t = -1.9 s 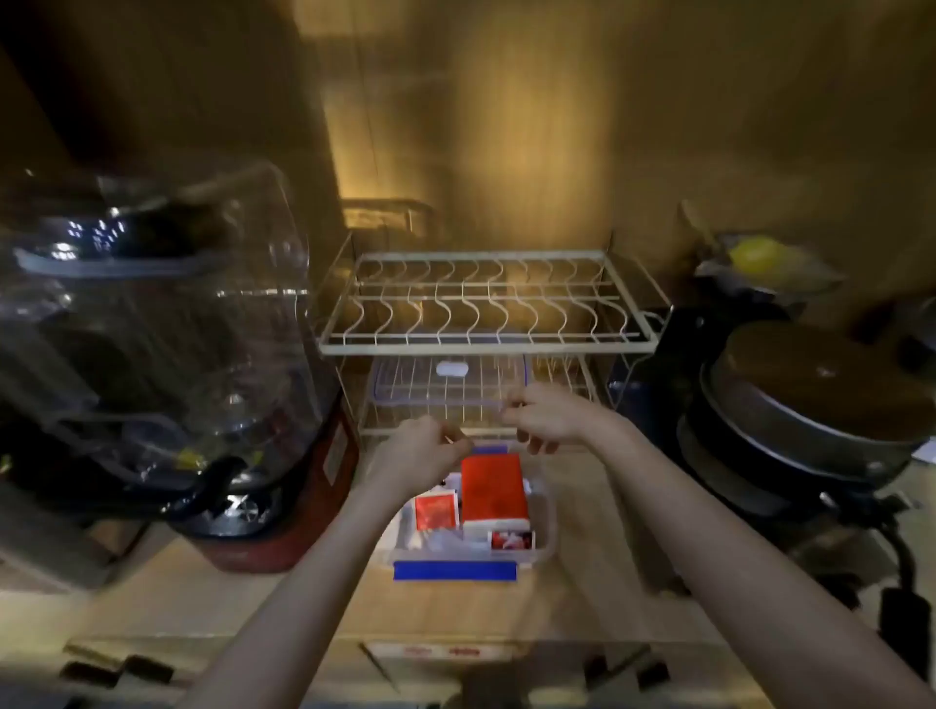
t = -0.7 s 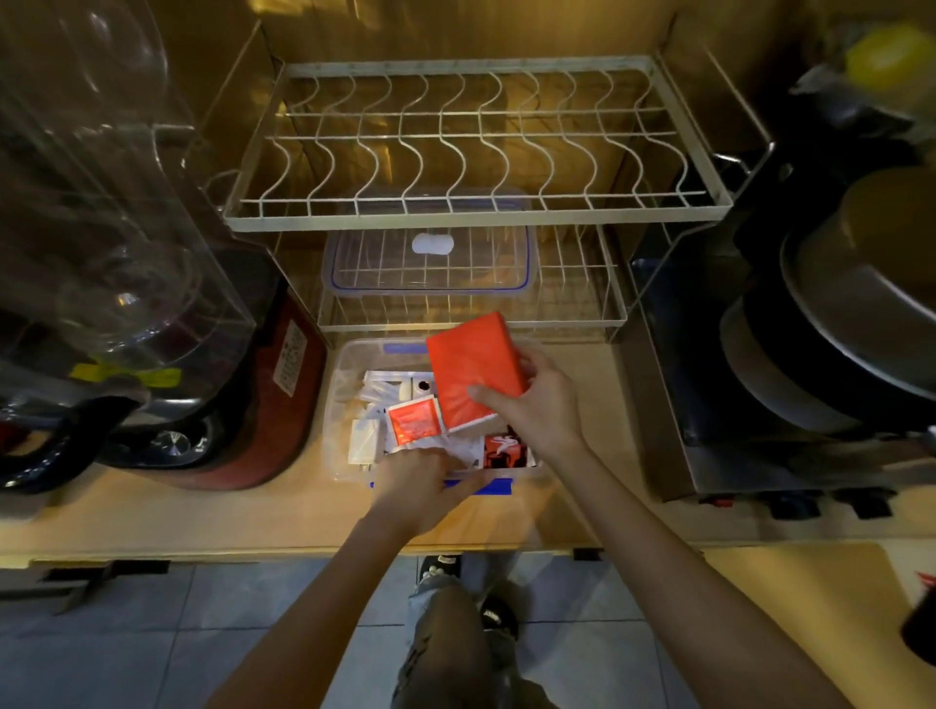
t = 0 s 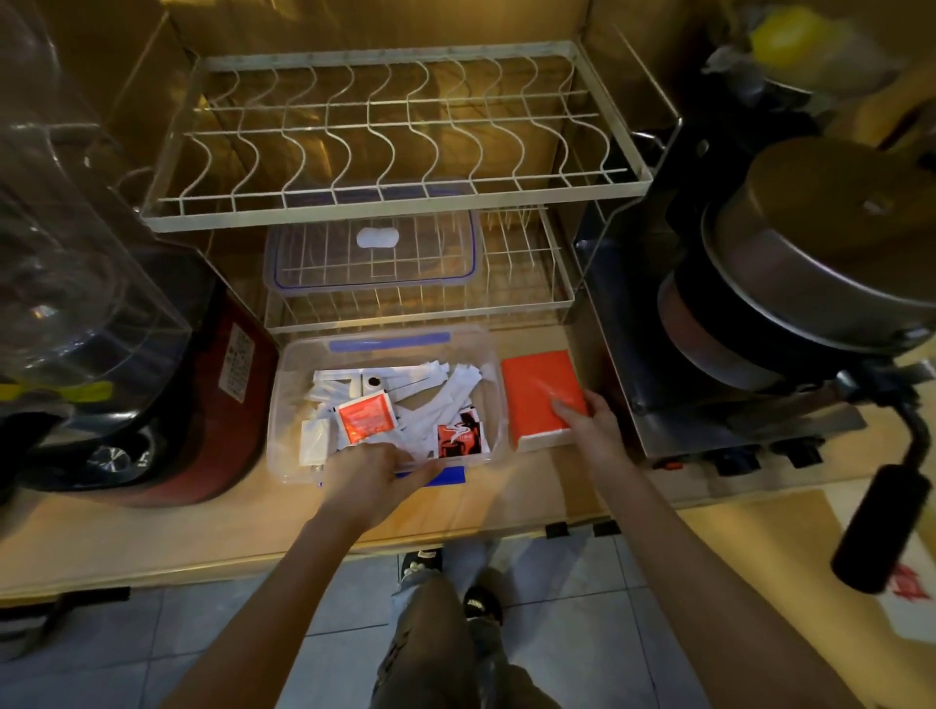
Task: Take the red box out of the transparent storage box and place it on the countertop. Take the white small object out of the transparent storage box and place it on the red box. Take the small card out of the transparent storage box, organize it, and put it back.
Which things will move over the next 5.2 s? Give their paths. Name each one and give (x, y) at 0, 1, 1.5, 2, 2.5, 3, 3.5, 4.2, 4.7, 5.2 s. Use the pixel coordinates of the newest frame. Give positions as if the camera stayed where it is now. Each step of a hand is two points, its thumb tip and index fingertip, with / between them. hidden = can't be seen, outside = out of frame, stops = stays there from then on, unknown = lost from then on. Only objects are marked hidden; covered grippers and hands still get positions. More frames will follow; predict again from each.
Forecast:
white charger plug: (313, 443) hidden hidden (484, 354) (543, 372) (531, 367) stops
white earbud case: (367, 383) (365, 379) (380, 385) (535, 348) (562, 404) (543, 405) (556, 406) stops
small red and black cards: (459, 437) (459, 437) (459, 437) (459, 437) (459, 437) (459, 437) (445, 436) (445, 421) (397, 396) (384, 403)
left hand: (439, 455)/(410, 469) (324, 441)/(330, 410) (336, 428)/(332, 397) (500, 383)/(497, 333) (544, 390)/(554, 366) (498, 370)/(513, 345) (384, 435)/(390, 405) (389, 410)/(395, 416) (372, 394)/(384, 391) (375, 399)/(360, 370)
right hand: (556, 400)/(574, 391) (358, 375)/(370, 362) (372, 389)/(381, 370) (544, 342)/(552, 343) (571, 397)/(580, 389) (556, 372)/(562, 369) (454, 415)/(437, 393) (453, 414)/(432, 408) (405, 384)/(410, 368) (458, 397)/(453, 392)

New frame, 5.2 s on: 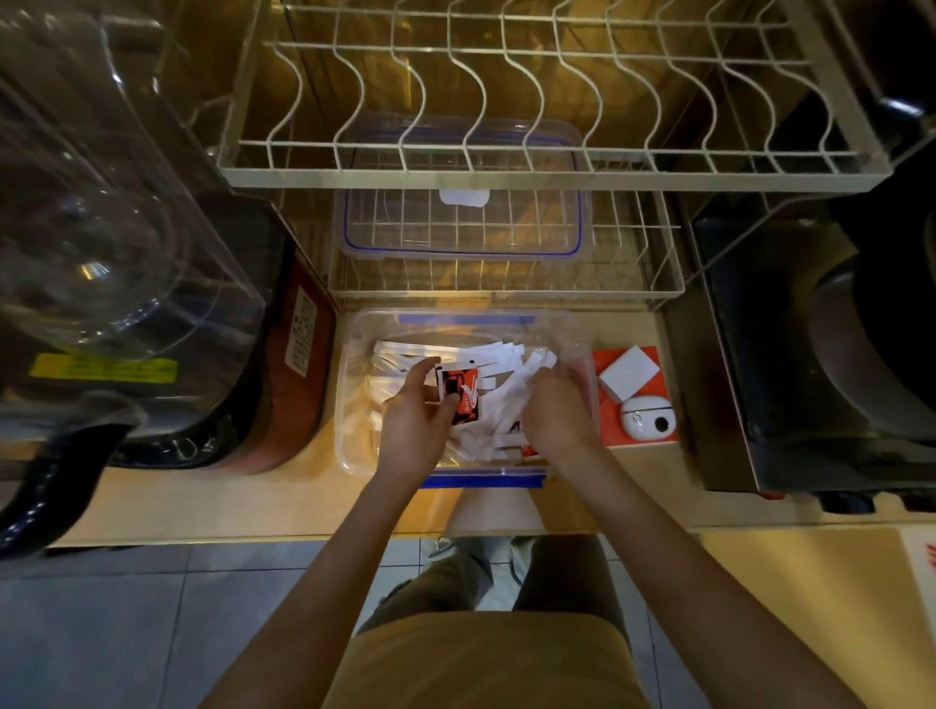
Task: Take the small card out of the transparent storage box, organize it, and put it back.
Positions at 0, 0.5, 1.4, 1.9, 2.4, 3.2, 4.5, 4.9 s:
small red and black cards: (459, 393) (464, 400) (481, 389) (559, 363) (592, 367) (568, 379) (550, 426) (548, 426)
left hand: (452, 389)/(434, 352) (455, 393)/(447, 352) (475, 380)/(475, 340) (505, 379)/(509, 333) (531, 439)/(544, 433) (530, 369)/(557, 356) (526, 405)/(531, 401) (534, 412)/(532, 397)
right hand: (538, 390)/(529, 381) (540, 400)/(537, 393) (478, 374)/(487, 372) (575, 359)/(578, 348) (599, 368)/(575, 355) (577, 373)/(571, 361) (589, 399)/(591, 389) (587, 396)/(590, 389)

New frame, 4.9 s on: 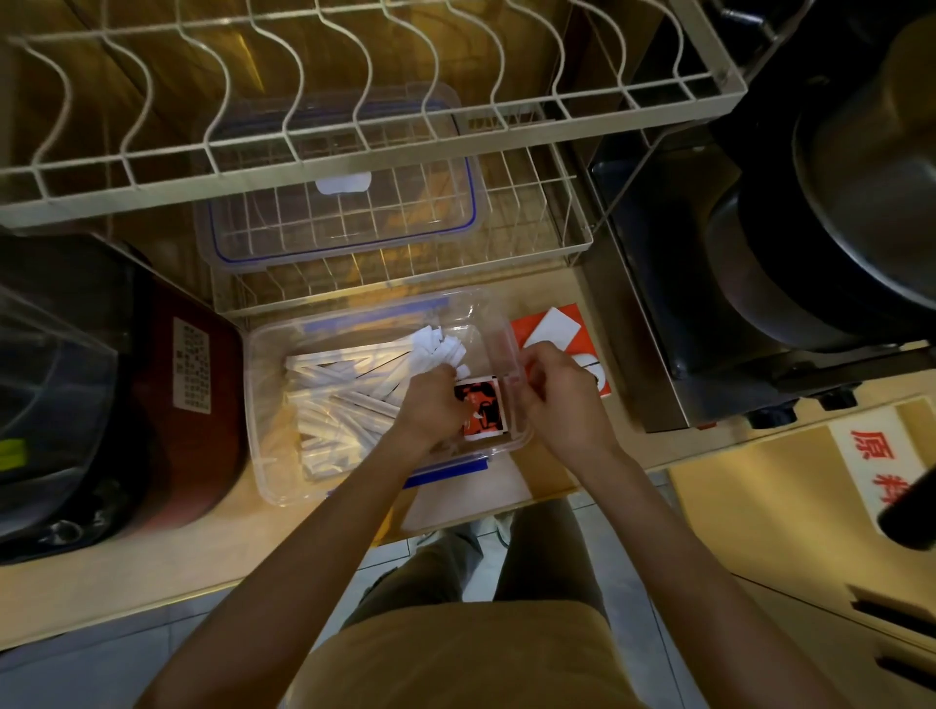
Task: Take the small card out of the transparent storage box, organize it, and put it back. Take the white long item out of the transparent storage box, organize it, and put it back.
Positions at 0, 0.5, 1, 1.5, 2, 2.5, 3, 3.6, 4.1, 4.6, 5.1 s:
small red and black cards: (480, 408) (448, 404) stops
bunch of long white packets: (366, 399) (366, 399) (381, 402) (380, 398) (381, 397) (381, 392) (364, 400) (378, 400) (393, 400) (388, 397) (380, 384)
left hand: (467, 395)/(465, 379) (469, 397)/(460, 373) (343, 403)/(357, 367) (355, 384)/(361, 366) (344, 417)/(364, 380) (341, 416)/(353, 397) (303, 417)/(346, 384) (373, 393)/(372, 346) (400, 464)/(391, 360) (398, 421)/(392, 359) (393, 381)/(395, 361)
right hand: (512, 370)/(515, 361) (504, 359)/(503, 350) (438, 381)/(391, 358) (429, 384)/(406, 366) (424, 367)/(417, 349) (437, 297)/(455, 309) (410, 387)/(423, 390) (401, 423)/(389, 401) (469, 395)/(455, 389) (469, 409)/(462, 411) (466, 410)/(456, 415)

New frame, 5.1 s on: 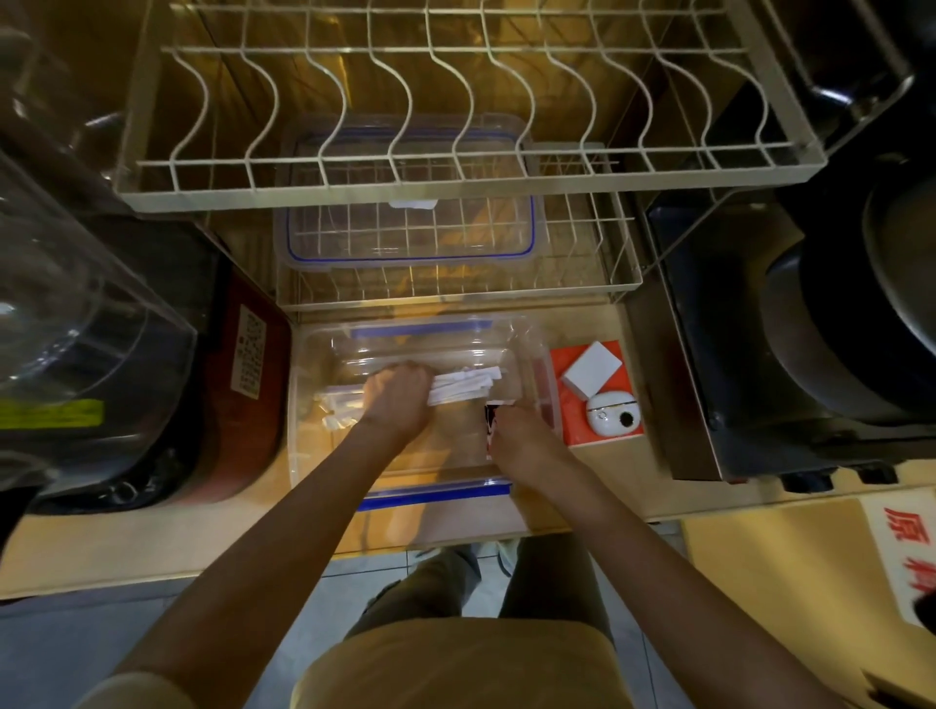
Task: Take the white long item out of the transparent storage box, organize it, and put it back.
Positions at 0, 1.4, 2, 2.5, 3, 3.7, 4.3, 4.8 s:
bunch of long white packets: (417, 393) (387, 361) (387, 357) (386, 351) (400, 371) (387, 438) (404, 457) (409, 460)
left hand: (429, 392)/(433, 373) (442, 396)/(429, 348) (437, 397)/(435, 367) (449, 384)/(454, 356) (440, 400)/(432, 389) (399, 444)/(400, 402) (412, 436)/(405, 420) (409, 436)/(403, 427)
right hand: (498, 430)/(486, 434) (364, 383)/(371, 343) (374, 388)/(379, 330) (383, 363)/(386, 323) (422, 343)/(427, 330) (408, 444)/(404, 417) (473, 360)/(463, 412) (449, 373)/(456, 418)

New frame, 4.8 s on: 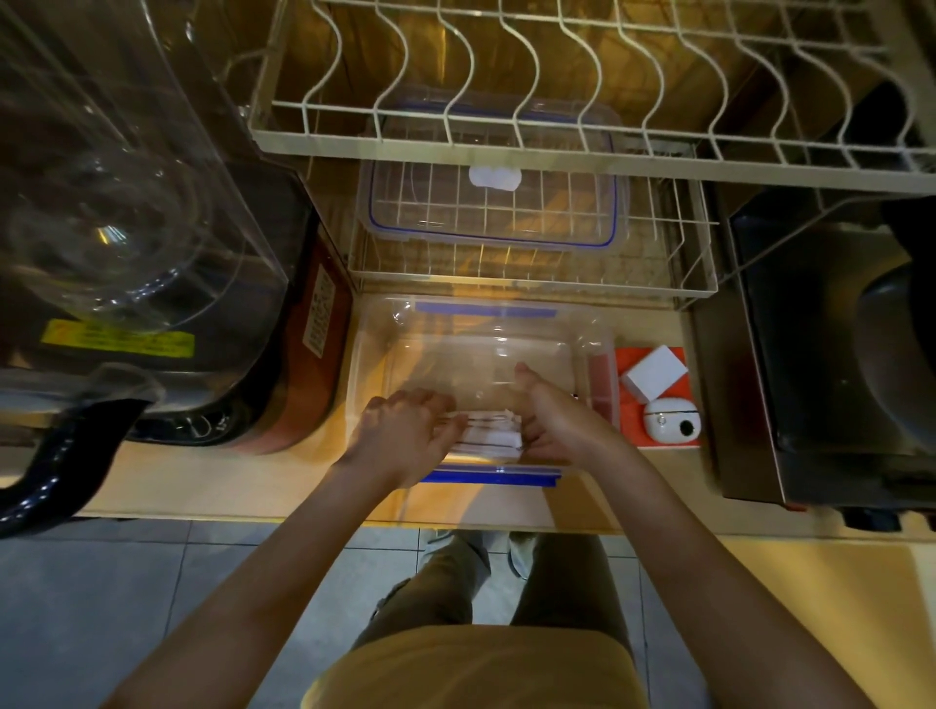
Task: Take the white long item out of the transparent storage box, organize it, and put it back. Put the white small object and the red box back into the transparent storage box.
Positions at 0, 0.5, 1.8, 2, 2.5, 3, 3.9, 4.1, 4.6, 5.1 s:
white charger plug: (654, 373) (654, 373) (654, 373) (654, 373) (654, 373) (662, 372) (575, 350) (512, 355) stops
white earbud case: (671, 421) (671, 421) (671, 421) (671, 421) (671, 421) (673, 422) (656, 359) (572, 351) (538, 353) (556, 352)
left hand: (463, 414)/(454, 406) (462, 419)/(456, 401) (453, 417)/(450, 398) (456, 414)/(449, 409) (469, 404)/(470, 403) (675, 387)/(697, 333) (589, 393)/(599, 330) (542, 391)/(527, 339) (538, 373)/(514, 330) (522, 380)/(515, 349)
right hand: (509, 357)/(506, 405) (509, 373)/(508, 405) (490, 406)/(475, 400) (490, 408)/(473, 400) (526, 392)/(506, 375) (670, 420)/(734, 391) (646, 369)/(678, 331) (567, 363)/(588, 320) (546, 367)/(560, 340) (531, 384)/(545, 352)

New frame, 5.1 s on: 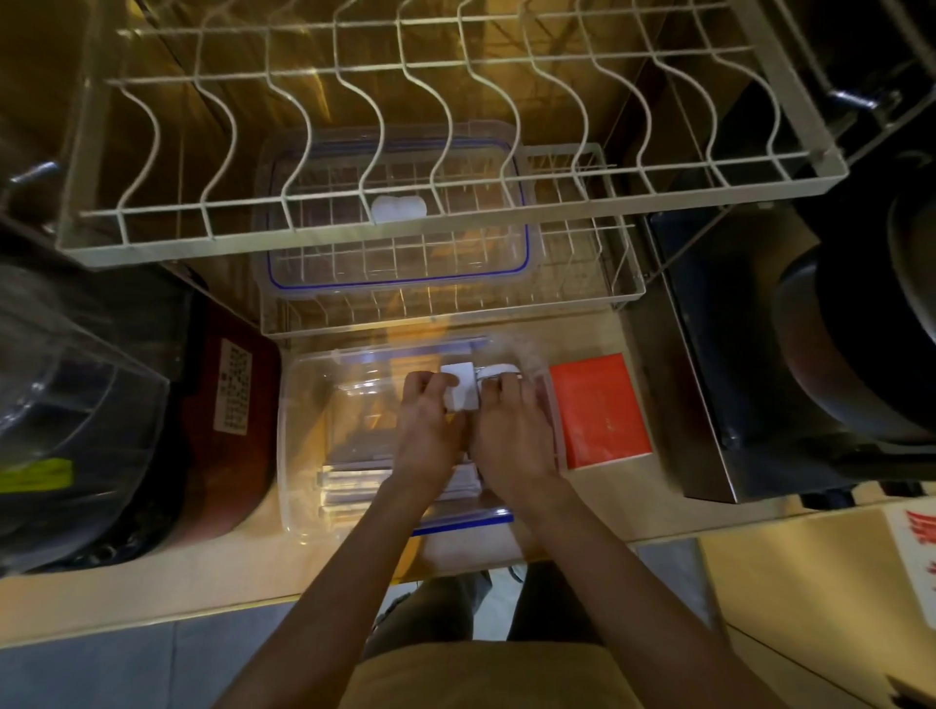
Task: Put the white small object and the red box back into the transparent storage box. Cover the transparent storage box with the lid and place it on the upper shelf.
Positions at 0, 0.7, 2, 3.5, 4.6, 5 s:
red box: (600, 411) (600, 411) (632, 415) (381, 409) stops
clear lid with blue seal: (396, 211) (396, 211) (396, 211) (396, 211) (398, 213) (418, 238)
left hand: (465, 414)/(455, 382) (472, 403)/(459, 371) (638, 374)/(635, 342) (360, 440)/(333, 377) (323, 293)/(318, 245) (330, 340)/(334, 264)
right hand: (476, 416)/(487, 379) (489, 419)/(489, 373) (644, 455)/(627, 454) (436, 412)/(420, 384) (513, 282)/(491, 222) (529, 294)/(516, 254)

